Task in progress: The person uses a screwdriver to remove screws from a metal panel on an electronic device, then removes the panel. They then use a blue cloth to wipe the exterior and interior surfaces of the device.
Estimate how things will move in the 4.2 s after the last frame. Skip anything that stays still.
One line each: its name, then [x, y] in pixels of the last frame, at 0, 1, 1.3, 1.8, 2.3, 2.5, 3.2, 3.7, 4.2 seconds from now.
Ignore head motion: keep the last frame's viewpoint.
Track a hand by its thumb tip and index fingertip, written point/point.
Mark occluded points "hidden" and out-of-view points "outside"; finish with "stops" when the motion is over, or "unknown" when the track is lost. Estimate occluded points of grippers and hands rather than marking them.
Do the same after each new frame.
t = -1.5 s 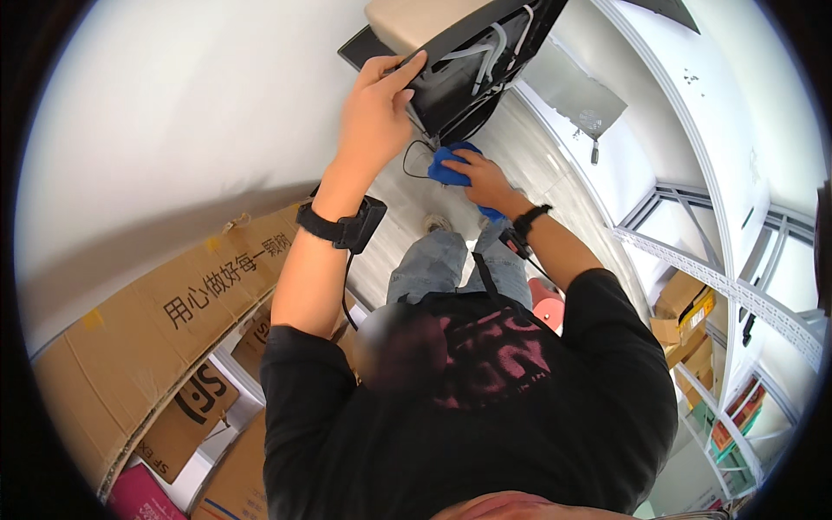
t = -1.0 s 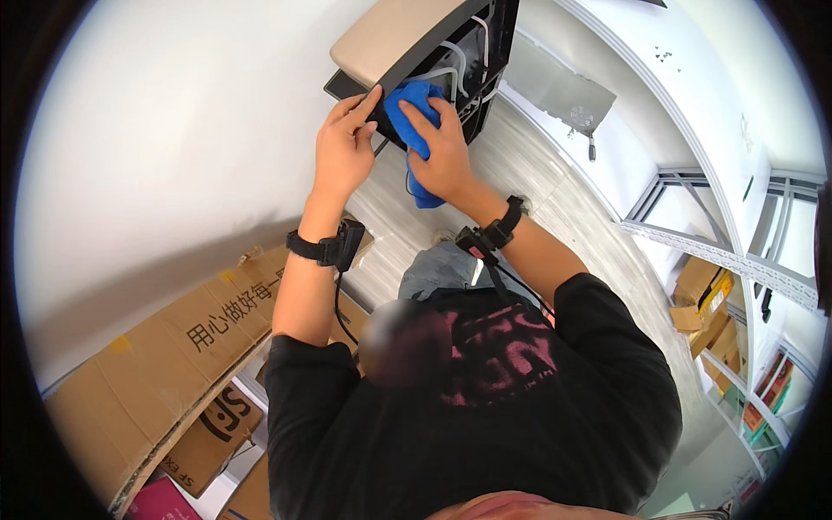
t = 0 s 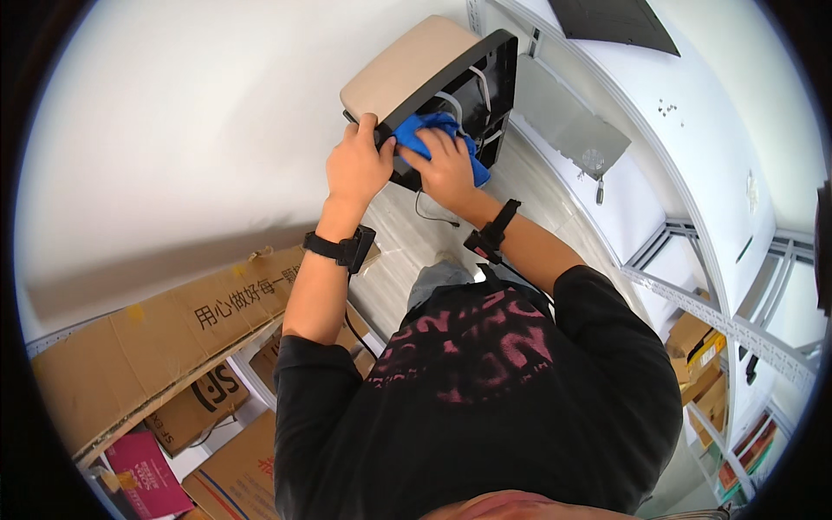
blue cloth: [435, 136] [434, 145] [449, 116] [439, 134] [458, 142] [458, 142] [462, 142] [459, 144] [437, 138]
right hand: [423, 162]/[401, 148] [439, 166]/[409, 160] [459, 129]/[430, 111] [430, 154]/[400, 133] [421, 154]/[399, 132] [420, 150]/[404, 122] [411, 150]/[398, 129] [406, 154]/[397, 132] [440, 143]/[407, 118]

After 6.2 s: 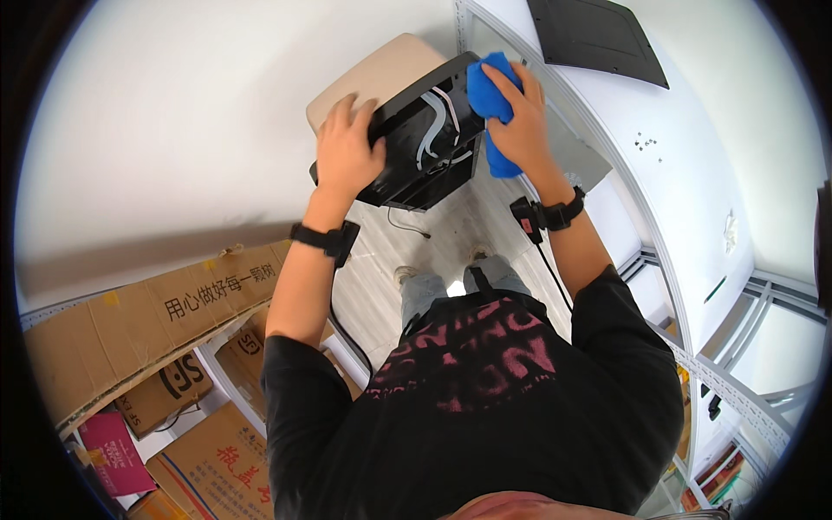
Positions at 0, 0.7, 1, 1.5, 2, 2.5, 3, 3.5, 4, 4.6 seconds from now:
blue cloth: [494, 104] [465, 84] [470, 88] [512, 95] [482, 75] [506, 107] [500, 146] [480, 120] [465, 105] [463, 112]
left hand: [375, 138]/[369, 103] [407, 125]/[410, 76] [408, 125]/[410, 77] [411, 125]/[411, 79] [412, 125]/[414, 77] [412, 126]/[412, 78] [412, 126]/[415, 77] [410, 124]/[414, 76] stops
right hand: [501, 117]/[487, 75] [467, 89]/[443, 62] [482, 81]/[459, 53] [523, 85]/[519, 41] [490, 80]/[477, 38] [506, 97]/[499, 57] [501, 131]/[493, 104] [494, 133]/[476, 101] [474, 115]/[461, 80] [469, 121]/[465, 83]

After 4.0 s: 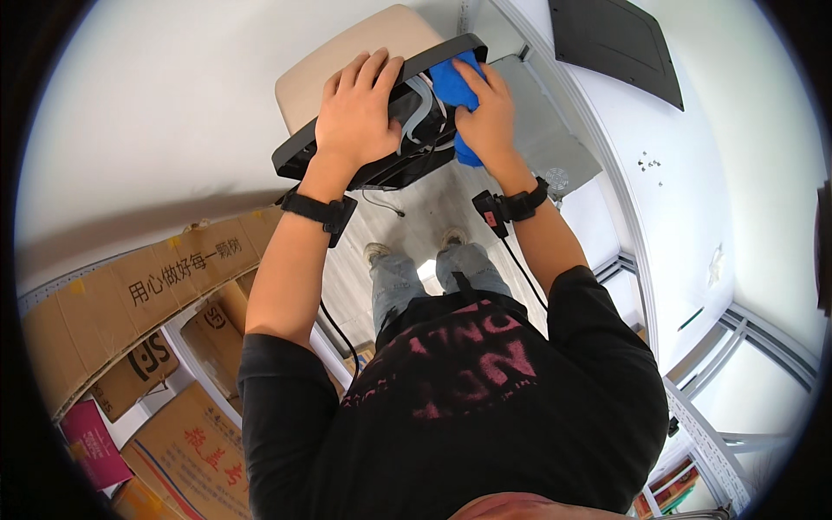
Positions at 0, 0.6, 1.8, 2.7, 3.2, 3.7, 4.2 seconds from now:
blue cloth: [458, 94] [454, 99] [366, 167] [390, 175] [381, 183] [379, 197] [373, 195]
left hand: [389, 113]/[401, 57] [383, 109]/[401, 52] [296, 189]/[297, 129] [330, 195]/[313, 159] [344, 184]/[343, 174] stops
right hand: [466, 105]/[457, 65] [460, 109]/[461, 68] [370, 176]/[361, 145] [396, 185]/[386, 155] [377, 201]/[363, 177] [380, 207]/[375, 174] [376, 206]/[367, 174]

